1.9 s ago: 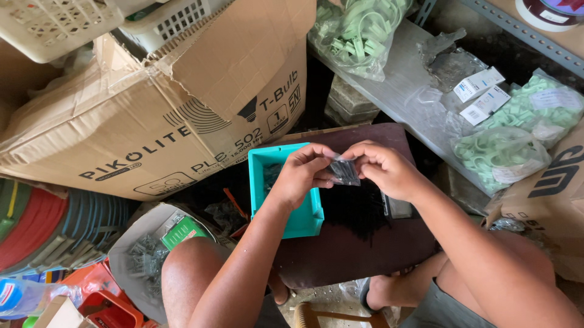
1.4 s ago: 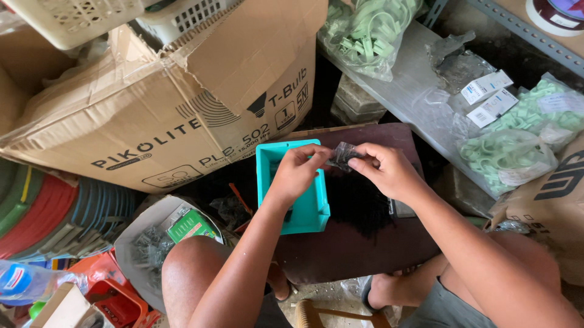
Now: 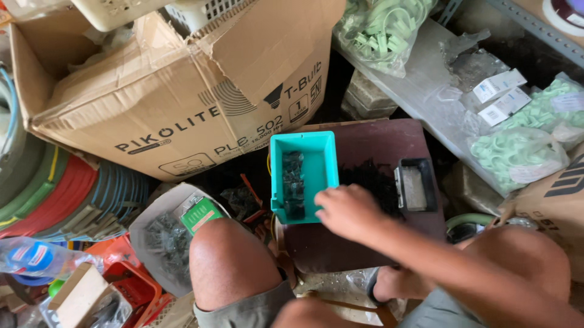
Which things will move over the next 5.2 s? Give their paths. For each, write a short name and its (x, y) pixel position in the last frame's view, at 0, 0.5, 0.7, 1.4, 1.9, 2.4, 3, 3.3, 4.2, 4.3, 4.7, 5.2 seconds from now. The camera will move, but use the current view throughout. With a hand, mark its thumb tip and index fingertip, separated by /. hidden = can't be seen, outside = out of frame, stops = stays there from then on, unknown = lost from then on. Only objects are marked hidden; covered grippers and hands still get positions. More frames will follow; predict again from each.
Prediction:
small clear zip bag: hidden hidden hidden hidden hidden (392, 132) (351, 150) (359, 154) (366, 149) (364, 148) (362, 146) (370, 153)
right hand: (320, 213)/(322, 205) (416, 168)/(415, 173) (414, 175)/(412, 173) (414, 172)/(410, 171) (428, 161)/(422, 164) (403, 152)/(407, 145) (368, 174)/(368, 170) (366, 176)/(362, 166) (364, 178)/(361, 165) (363, 174)/(363, 165) (369, 147)/(365, 142) (397, 125)/(394, 123)

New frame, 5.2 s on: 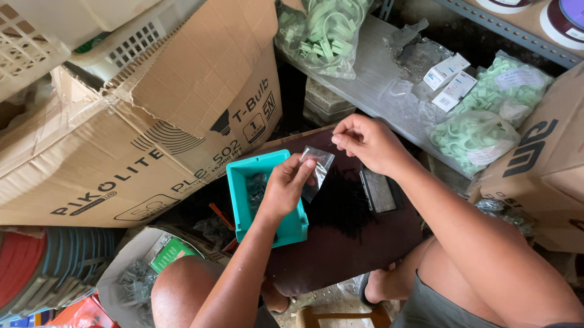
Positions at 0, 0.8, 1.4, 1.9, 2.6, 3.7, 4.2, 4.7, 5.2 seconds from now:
small clear zip bag: (315, 170) (324, 176) (315, 174) (314, 152) (305, 148) (301, 147) (303, 146) (307, 149) (309, 158)
small black screw: (326, 153) (329, 153) (322, 165) (319, 162) hidden hidden hidden hidden hidden
small black screw: hidden hidden hidden hidden hidden hidden (328, 133) (321, 145) hidden
left hand: (312, 161)/(318, 165) (322, 168)/(328, 169) (319, 164)/(320, 163) (302, 158)/(314, 150) (278, 146)/(292, 143) (273, 144)/(288, 142) (275, 142)/(290, 141) (284, 145)/(298, 145) (291, 149)/(304, 147)
right hand: (336, 137)/(334, 135) (333, 152)/(333, 142) (328, 163)/(328, 160) (334, 149)/(335, 147) (339, 140)/(338, 137) (324, 196)/(327, 197) (335, 138)/(333, 128) (325, 148)/(322, 140) (319, 170)/(312, 156)

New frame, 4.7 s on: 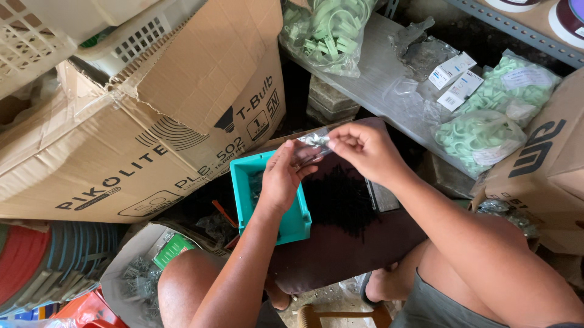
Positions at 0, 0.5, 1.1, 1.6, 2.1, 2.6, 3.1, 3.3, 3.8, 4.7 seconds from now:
small black screw: hidden hidden hidden hidden hidden hidden (332, 147) (336, 139) (335, 129) (331, 135)
right hand: (330, 145)/(327, 138) (324, 168)/(317, 154) (327, 164)/(325, 158) (334, 180)/(334, 179) (337, 202)/(338, 208) (344, 184)/(343, 190) (333, 152)/(326, 142) (343, 140)/(340, 132) (344, 133)/(342, 126) (340, 135)/(341, 128)

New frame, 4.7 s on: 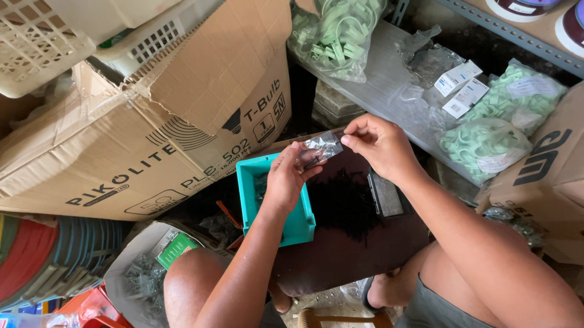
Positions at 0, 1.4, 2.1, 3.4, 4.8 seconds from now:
small black screw: hidden hidden hidden (327, 158) (336, 143)
right hand: (346, 139)/(347, 132) (328, 170)/(324, 161) (336, 188)/(337, 187) (330, 160)/(328, 158) (343, 144)/(340, 141)

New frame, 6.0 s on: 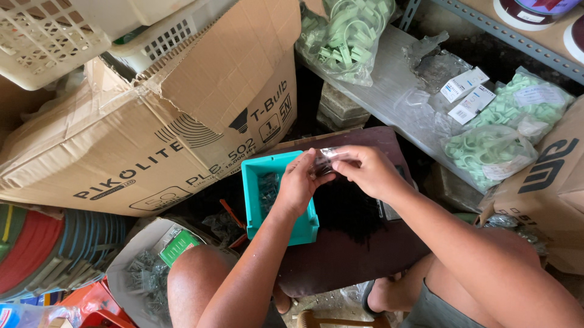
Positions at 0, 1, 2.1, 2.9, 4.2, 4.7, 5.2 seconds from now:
small clear zip bag: (327, 159) (321, 151) (317, 148) (327, 147) (327, 154) (332, 151) (311, 145)
small black screw: hidden hidden (336, 182) (347, 132) hidden hidden hidden
left hand: (312, 150)/(321, 155) (299, 144)/(311, 144) (290, 140)/(302, 139) (301, 140)/(312, 139) (307, 141)/(322, 142) (308, 143)/(320, 145) (289, 138)/(301, 138)
right hand: (333, 164)/(327, 154) (346, 155)/(346, 150) (347, 179)/(340, 180) (356, 137)/(357, 126) (338, 163)/(332, 152) (337, 163)/(335, 156) (337, 172)/(336, 170)

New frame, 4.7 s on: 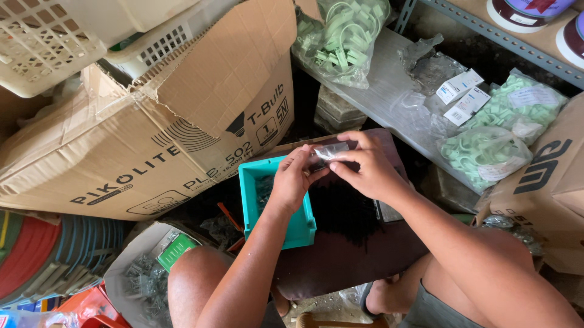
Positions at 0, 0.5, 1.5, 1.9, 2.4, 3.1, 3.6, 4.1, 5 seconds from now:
small clear zip bag: (328, 154) (308, 148) (312, 149) (314, 149) (325, 151) (322, 157) (329, 156) (322, 152) (314, 151)
small black screw: hidden hidden (331, 178) (342, 143) (342, 138) hidden hidden hidden hidden
left hand: (305, 146)/(316, 147) (286, 141)/(298, 141) (287, 142)/(299, 141) (289, 142)/(300, 140) (299, 145)/(309, 145) (303, 146)/(316, 147) (308, 146)/(320, 146) (298, 144)/(310, 145) (288, 142)/(302, 143)
right hand: (334, 166)/(332, 158) (335, 175)/(333, 173) (335, 183)/(330, 177) (346, 149)/(344, 140) (348, 141)/(347, 134) (332, 170)/(322, 155) (335, 170)/(333, 156) (344, 157)/(343, 152) (329, 198)/(323, 194)

